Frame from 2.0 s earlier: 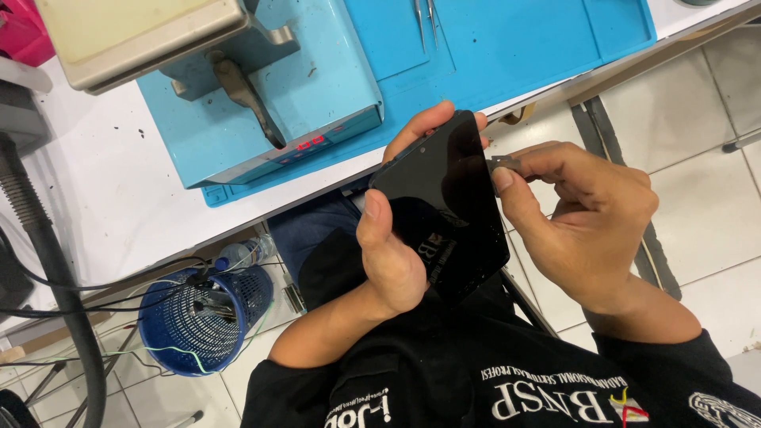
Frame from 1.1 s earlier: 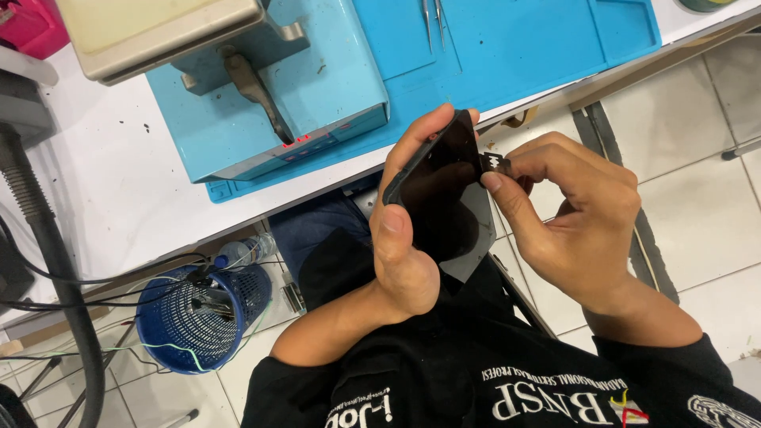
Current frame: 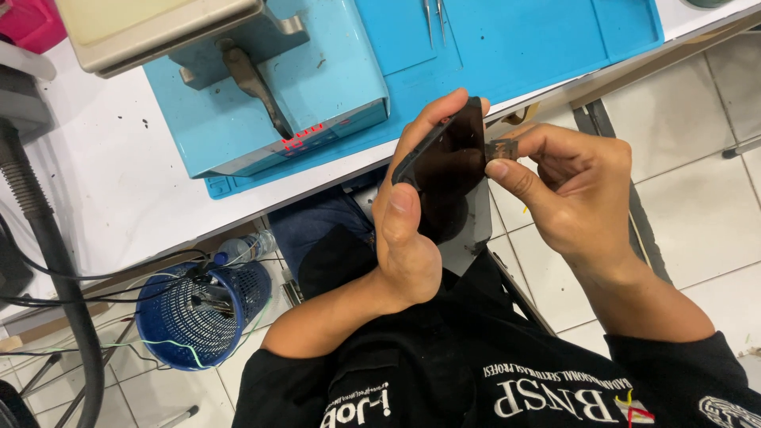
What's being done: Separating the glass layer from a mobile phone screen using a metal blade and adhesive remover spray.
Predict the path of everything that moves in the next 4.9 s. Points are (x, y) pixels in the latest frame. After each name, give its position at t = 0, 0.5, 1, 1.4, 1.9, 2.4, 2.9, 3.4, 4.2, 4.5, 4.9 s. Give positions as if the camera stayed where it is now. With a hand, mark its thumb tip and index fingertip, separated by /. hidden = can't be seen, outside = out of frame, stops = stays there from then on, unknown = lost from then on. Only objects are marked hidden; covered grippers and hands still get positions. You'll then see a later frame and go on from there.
black phone screen: (449, 182) (450, 183) (449, 191) (448, 193) (449, 195) (443, 199) (445, 195) (450, 184) (452, 167) (451, 164) (443, 167)
metal razor blade: (501, 151) (504, 153) (506, 154) (506, 156) (509, 159) (514, 176) (516, 186) (516, 158) (498, 137) (498, 151) (497, 148)
left hand: (403, 187)/(456, 102) (402, 185)/(463, 103) (396, 182)/(466, 101) (396, 182)/(465, 105) (393, 185)/(465, 106) (368, 191)/(458, 115) (359, 165)/(458, 113) (378, 173)/(457, 87) (416, 174)/(462, 84) (415, 172)/(465, 82) (395, 169)/(473, 98)
right hand: (487, 164)/(498, 169) (490, 166)/(503, 174) (492, 168)/(510, 178) (491, 171)/(512, 182) (493, 174)/(518, 184) (500, 181)/(516, 185) (513, 180)/(525, 203) (501, 161)/(515, 165) (482, 145)/(515, 168) (480, 157)/(506, 176) (481, 158)/(503, 170)

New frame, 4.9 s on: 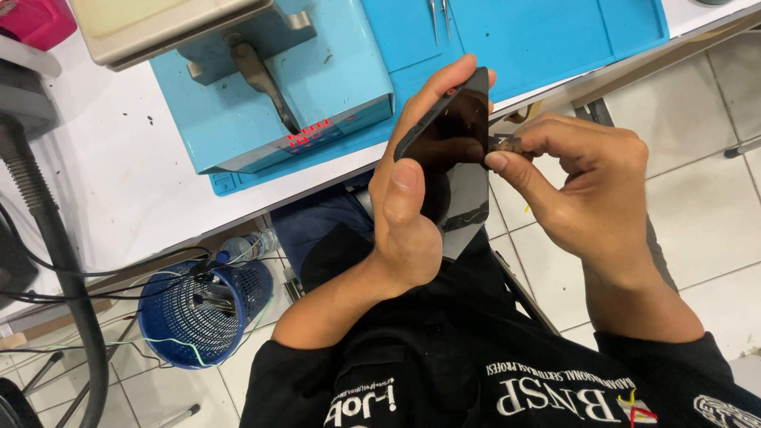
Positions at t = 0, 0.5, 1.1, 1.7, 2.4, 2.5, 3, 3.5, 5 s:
black phone screen: (451, 160) (443, 165) (438, 167) (435, 168) (435, 163) (434, 163) (437, 165) stops
metal razor blade: (503, 144) (503, 148) (493, 144) (517, 181) (509, 176) (508, 176) (507, 176) (498, 160) (507, 163)
left hand: (405, 161)/(480, 92) (393, 171)/(463, 78) (381, 165)/(436, 72) (345, 146)/(429, 59) (360, 142)/(428, 63) (359, 145)/(435, 57) (372, 159)/(444, 64) (386, 171)/(439, 66) (378, 163)/(441, 58)
right hand: (487, 153)/(508, 166) (489, 160)/(508, 173) (491, 143)/(504, 160) (508, 188)/(523, 197) (507, 175)/(515, 196) (506, 172)/(513, 198) (506, 171)/(511, 192) (491, 162)/(499, 169) (503, 161)/(519, 178)

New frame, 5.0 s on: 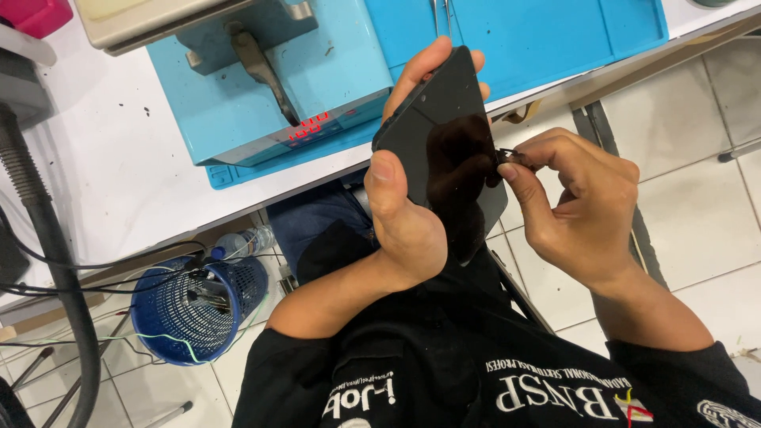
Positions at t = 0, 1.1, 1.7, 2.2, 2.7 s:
black phone screen: (444, 153) (447, 154) (446, 151) (480, 136) (494, 112)
metal razor blade: (510, 158) (514, 156) (512, 152) (561, 134) (561, 134)
green spray can: (712, 2) (712, 2) (712, 2) (712, 2) outside
left hand: (382, 155)/(446, 51) (386, 148)/(450, 52) (385, 147)/(444, 50) (400, 79)/(462, 8) (431, 5)/outside
right hand: (504, 158)/(520, 175) (501, 164)/(512, 174) (499, 159)/(512, 168) outside (728, 101)/(752, 72)

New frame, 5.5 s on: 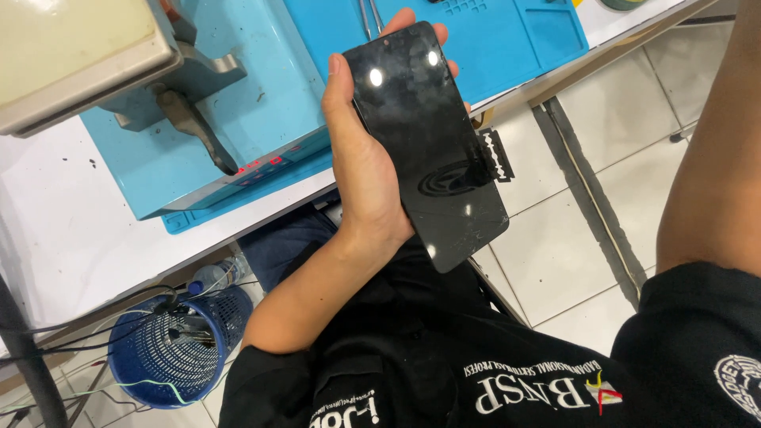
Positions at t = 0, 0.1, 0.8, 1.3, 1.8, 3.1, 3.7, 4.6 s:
black phone screen: (423, 145) (419, 151) (416, 148) (416, 151) (416, 150) (403, 152) stops
metal razor blade: (496, 156) (496, 156) (479, 146) (479, 145) (479, 146) (469, 147) stops
left hand: (336, 57)/(412, 21) (333, 60)/(409, 20) (335, 113)/(397, 54) (341, 115)/(399, 45) (342, 112)/(401, 39) (333, 115)/(393, 56) (327, 114)/(390, 47) (328, 117)/(392, 47)

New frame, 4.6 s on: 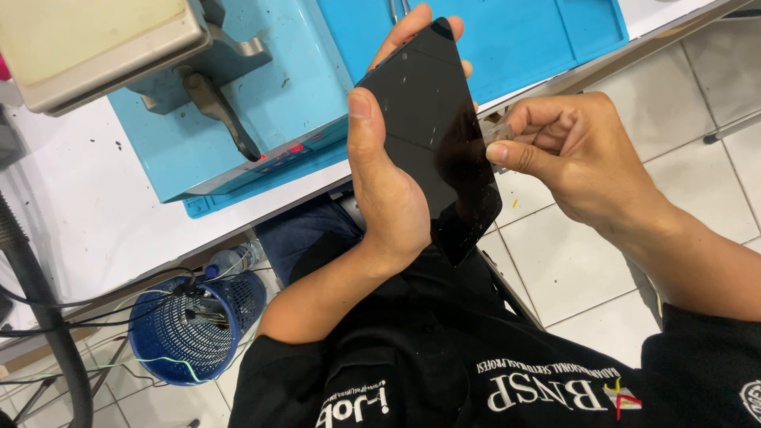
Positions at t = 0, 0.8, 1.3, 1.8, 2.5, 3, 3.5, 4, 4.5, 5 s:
black phone screen: (430, 139) (430, 140) (430, 140) (430, 139) (459, 54) (442, 21) (438, 39) (440, 36) stops
metal razor blade: (498, 136) (498, 136) (498, 136) (498, 137) (504, 54) (500, 48) stops
left hand: (357, 94)/(424, 23) (356, 93)/(425, 30) (354, 93)/(425, 23) (355, 95)/(424, 23) (394, 7)/(446, 21) outside outside outside outside outside
right hand: (486, 151)/(504, 155) (483, 152)/(502, 157) (484, 152)/(502, 158) (484, 152)/(501, 160) (495, 69)/(507, 69) (493, 62)/(511, 74) (489, 69)/(529, 76) (487, 63)/(520, 78) stops

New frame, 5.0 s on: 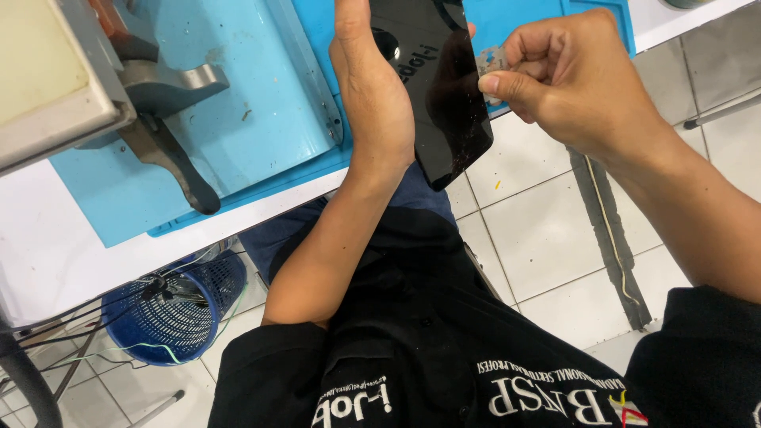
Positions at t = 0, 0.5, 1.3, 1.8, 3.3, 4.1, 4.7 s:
black phone screen: (432, 64) (431, 63) (431, 63) (432, 62) (418, 69) stops
metal razor blade: (491, 63) (492, 62) (491, 62) (492, 64) (494, 97) (490, 100) (490, 102)
left hand: outside/(431, 18) outside/(431, 14) outside outside outside outside (333, 3)/outside
right hand: (478, 80)/(508, 99) (480, 81)/(514, 100) (478, 81)/(513, 102) (479, 81)/(519, 101) (500, 105)/(510, 125) (498, 107)/(512, 132) (500, 110)/(512, 132)

